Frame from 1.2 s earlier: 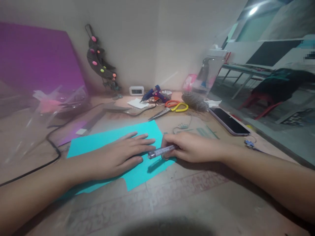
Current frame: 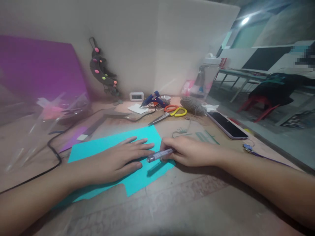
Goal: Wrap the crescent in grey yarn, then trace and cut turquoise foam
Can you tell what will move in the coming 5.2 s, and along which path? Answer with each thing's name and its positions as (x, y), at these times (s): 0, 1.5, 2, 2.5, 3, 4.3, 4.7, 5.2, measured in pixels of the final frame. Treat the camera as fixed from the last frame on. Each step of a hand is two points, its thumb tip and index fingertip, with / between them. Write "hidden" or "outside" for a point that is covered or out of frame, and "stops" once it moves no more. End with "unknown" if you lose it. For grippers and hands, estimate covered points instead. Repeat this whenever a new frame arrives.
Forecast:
lilac mechanical pencil: (161, 155) (168, 134) (169, 135) (193, 130) (187, 153) (191, 147) (187, 148) (187, 148)
left hand: (141, 167)/(155, 154) (153, 214)/(160, 199) (136, 154)/(142, 137) (137, 146)/(138, 133) stops
right hand: (164, 160)/(164, 159) (165, 139)/(161, 139) (165, 139)/(160, 139) (171, 129)/(164, 133) (164, 155)/(154, 157) (170, 141)/(157, 151) (164, 144)/(156, 148) (166, 143)/(158, 147)

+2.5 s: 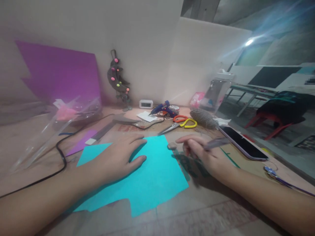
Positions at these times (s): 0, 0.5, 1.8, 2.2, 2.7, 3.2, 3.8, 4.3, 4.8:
lilac mechanical pencil: (209, 146) (210, 174) (211, 166) (205, 167) (205, 167) (211, 170) (213, 184) (207, 167) (205, 168)
right hand: (185, 142)/(175, 145) (183, 174)/(167, 174) (187, 156)/(169, 166) (179, 159)/(167, 161) (182, 158)/(170, 161) (185, 163)/(169, 170) (167, 179)/(182, 175) (172, 169)/(187, 172) (170, 171)/(185, 174)

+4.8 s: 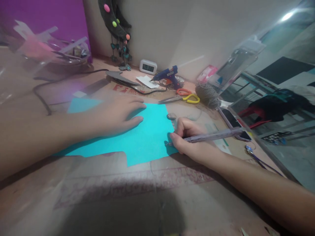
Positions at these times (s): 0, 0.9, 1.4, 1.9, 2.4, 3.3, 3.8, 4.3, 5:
right hand: (168, 136)/(182, 140) (170, 136)/(181, 140) (165, 138)/(178, 141) (163, 143)/(177, 145) (168, 141)/(182, 144) (168, 137)/(181, 140) (168, 137)/(181, 140) (171, 135)/(183, 138) (173, 138)/(185, 143)

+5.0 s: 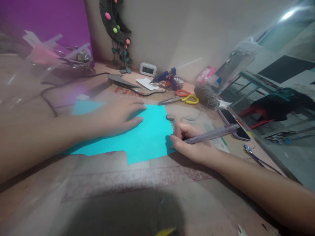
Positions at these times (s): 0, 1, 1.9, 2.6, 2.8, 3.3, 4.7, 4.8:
turquoise foam sheet: (123, 129) (121, 126) (113, 128) stops
lilac mechanical pencil: (206, 136) (190, 132) (193, 176) (198, 181) (180, 166) (197, 167) (196, 136) (198, 136)
small grey eraser: (170, 117) (174, 118) hidden hidden hidden hidden (168, 124) (169, 120)
left hand: (143, 119)/(145, 109) (148, 152)/(158, 133) (148, 143)/(163, 136) stops
right hand: (172, 138)/(183, 142) (175, 120)/(175, 116) (159, 149)/(159, 151) (167, 151)/(164, 154) (164, 146)/(159, 148) (167, 147)/(163, 150) (169, 121)/(170, 122) (171, 121)/(171, 121)

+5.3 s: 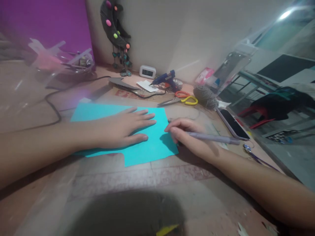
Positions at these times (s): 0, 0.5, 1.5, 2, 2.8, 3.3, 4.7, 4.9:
lilac mechanical pencil: (208, 137) (200, 136) (198, 136) (199, 136) (203, 134) (203, 137) (188, 132) (199, 143)
small grey eraser: (170, 121) (170, 121) (170, 121) (170, 121) (170, 121) (170, 121) (171, 122) (171, 128)
right hand: (170, 126)/(170, 132) (163, 140)/(177, 142) (162, 141)/(176, 142) (165, 139)/(177, 142) (168, 140)/(180, 142) (166, 143)/(179, 146) (169, 122)/(172, 122) (170, 131)/(171, 128)

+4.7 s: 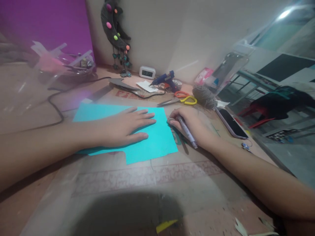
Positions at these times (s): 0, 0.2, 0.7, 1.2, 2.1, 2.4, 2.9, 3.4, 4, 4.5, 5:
lilac mechanical pencil: (187, 131) (197, 141) (195, 166) (196, 163) (194, 168) (196, 173) (192, 164) (211, 127) (201, 132) (196, 129) (194, 130)
small grey eraser: (170, 121) (170, 127) (162, 150) (162, 149) (162, 151) (164, 142) (167, 130) (170, 119) stops
right hand: (169, 122)/(171, 122) (169, 130)/(170, 127) (167, 154)/(164, 153) (165, 151)/(163, 152) (165, 147)/(162, 151) (169, 150)/(167, 155) (171, 147)/(168, 152) (178, 113)/(175, 120) (163, 133)/(172, 136) (162, 134)/(174, 136) (161, 135)/(173, 137)

